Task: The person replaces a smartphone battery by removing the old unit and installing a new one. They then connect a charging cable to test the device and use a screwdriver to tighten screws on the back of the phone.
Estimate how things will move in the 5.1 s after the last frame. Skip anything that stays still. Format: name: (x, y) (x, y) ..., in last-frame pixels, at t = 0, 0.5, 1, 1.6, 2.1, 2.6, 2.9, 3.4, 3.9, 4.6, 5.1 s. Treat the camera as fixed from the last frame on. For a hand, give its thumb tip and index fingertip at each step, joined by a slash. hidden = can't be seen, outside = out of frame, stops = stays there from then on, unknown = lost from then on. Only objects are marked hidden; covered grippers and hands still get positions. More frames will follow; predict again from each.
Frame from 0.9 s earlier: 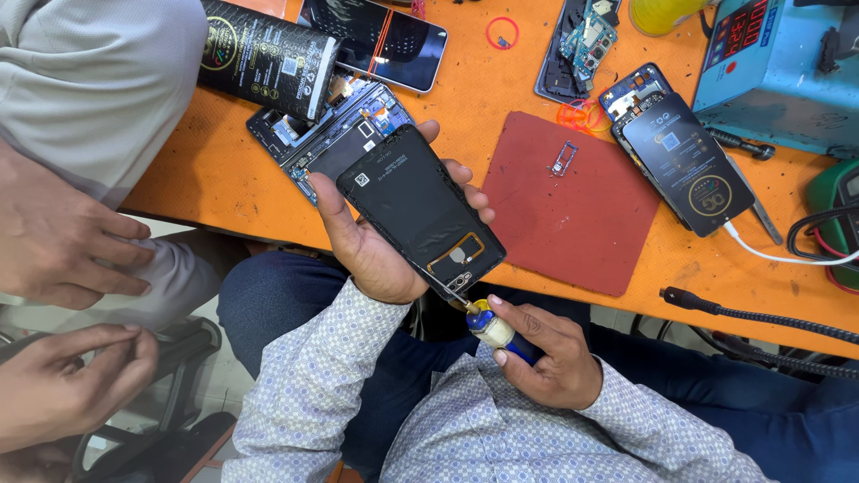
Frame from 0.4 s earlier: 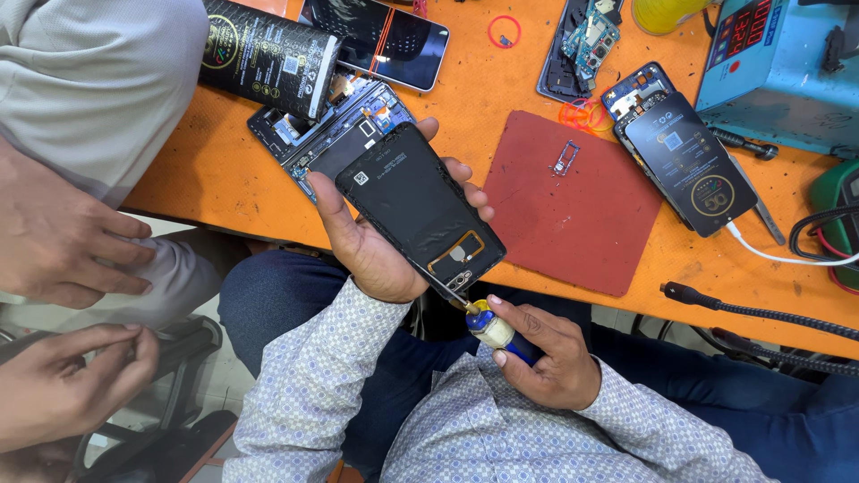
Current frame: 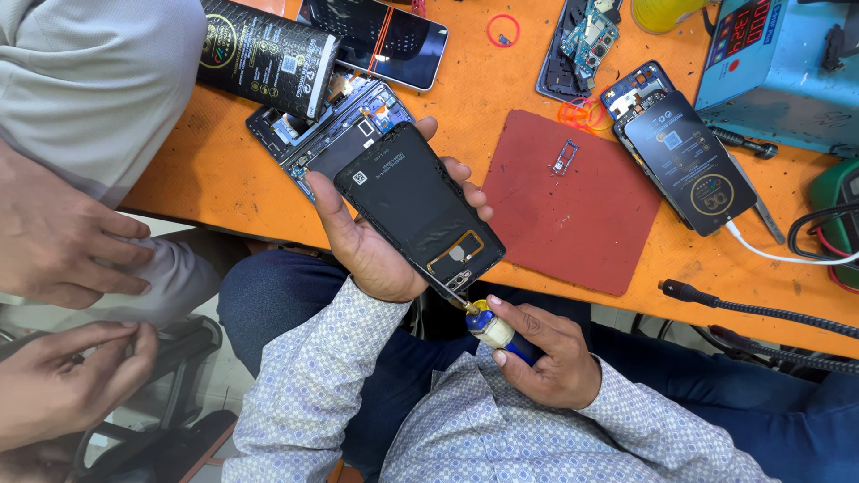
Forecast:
black phone back cover: (419, 208) (419, 207) (415, 206) (407, 205) (410, 205) (413, 196) (449, 245) (449, 257) stops
blue and yellow electric screwdriver: (498, 331) (498, 331) (498, 332) (497, 333) (498, 346) (527, 318) (564, 300) (552, 288) (547, 289) stops
left hand: (301, 184)/(424, 134) (299, 182)/(424, 131) (298, 183)/(420, 130) (288, 183)/(407, 129) (299, 166)/(406, 117) (322, 153)/(430, 118) (398, 166)/(496, 161) (404, 186)/(486, 174) (401, 189)/(485, 176) (404, 191)/(489, 179) (413, 188)/(495, 178)
right hand: (500, 354)/(494, 297) (499, 354)/(493, 296) (498, 354)/(492, 297) (500, 357)/(492, 301) (498, 359)/(493, 310) (527, 340)/(532, 288) (561, 319)/(575, 266) (546, 309)/(562, 254) (543, 310)/(560, 256) stops

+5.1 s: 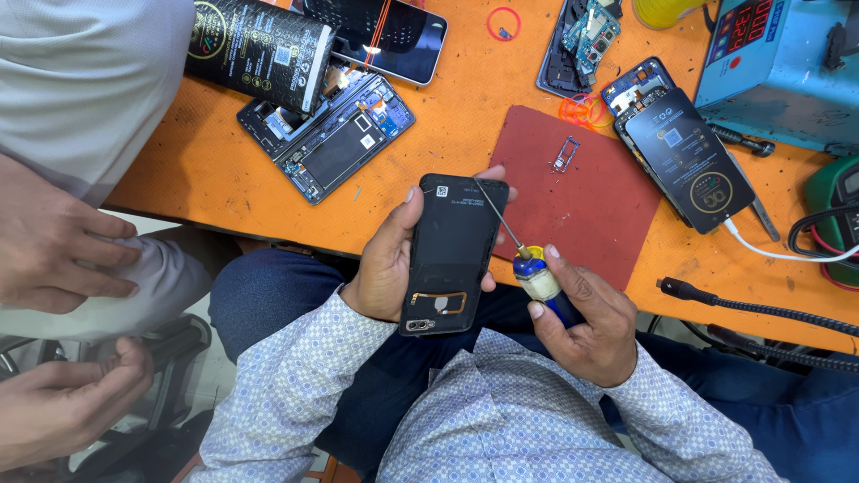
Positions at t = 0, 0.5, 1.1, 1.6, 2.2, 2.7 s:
black phone back cover: (452, 255) (461, 265) (462, 257) (486, 87) stops
blue and yellow electric screwdriver: (541, 283) (539, 284) (540, 289) (572, 293) (475, 349) (454, 431)
left hand: (410, 182)/(493, 171) (430, 193)/(504, 179) (423, 183)/(505, 175) (506, 53)/(495, 12) (491, 371)/(493, 326) (462, 461)/(462, 432)
right hand: (536, 303)/(551, 249) (536, 304)/(548, 249) (538, 308)/(550, 253) (571, 321)/(584, 263) (542, 326)/(531, 291) (533, 406)/(551, 401)

